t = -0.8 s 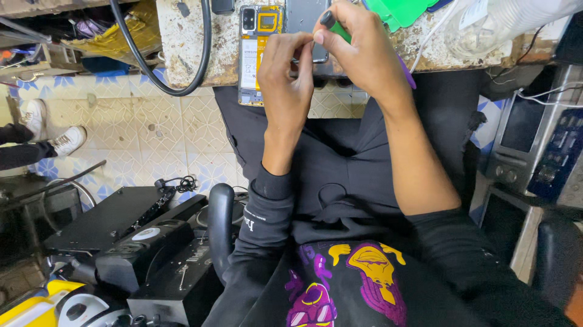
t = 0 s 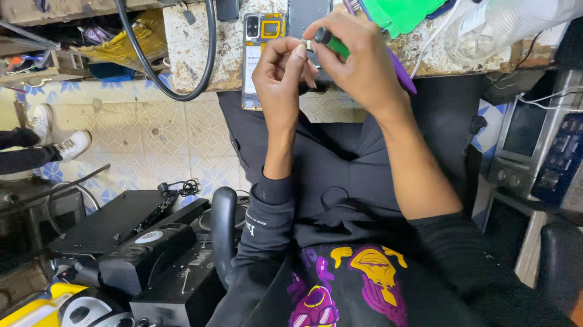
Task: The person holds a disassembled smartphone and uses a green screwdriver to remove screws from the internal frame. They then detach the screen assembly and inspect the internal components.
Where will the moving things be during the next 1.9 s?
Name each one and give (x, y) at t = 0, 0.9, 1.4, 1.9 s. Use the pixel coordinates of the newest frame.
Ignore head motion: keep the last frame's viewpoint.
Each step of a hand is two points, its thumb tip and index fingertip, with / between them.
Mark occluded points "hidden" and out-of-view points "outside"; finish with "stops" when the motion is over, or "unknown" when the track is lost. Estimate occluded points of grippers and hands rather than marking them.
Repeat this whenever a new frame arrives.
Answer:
green screwdriver with black cap: (333, 43) (325, 44) (336, 37) (358, 19)
left hand: (303, 53)/(305, 55) (306, 54)/(307, 58) (300, 57)/(301, 62) (296, 70)/(300, 76)
right hand: (318, 48)/(311, 46) (317, 49)/(319, 47) (333, 44)/(327, 40) (349, 19)/(352, 23)

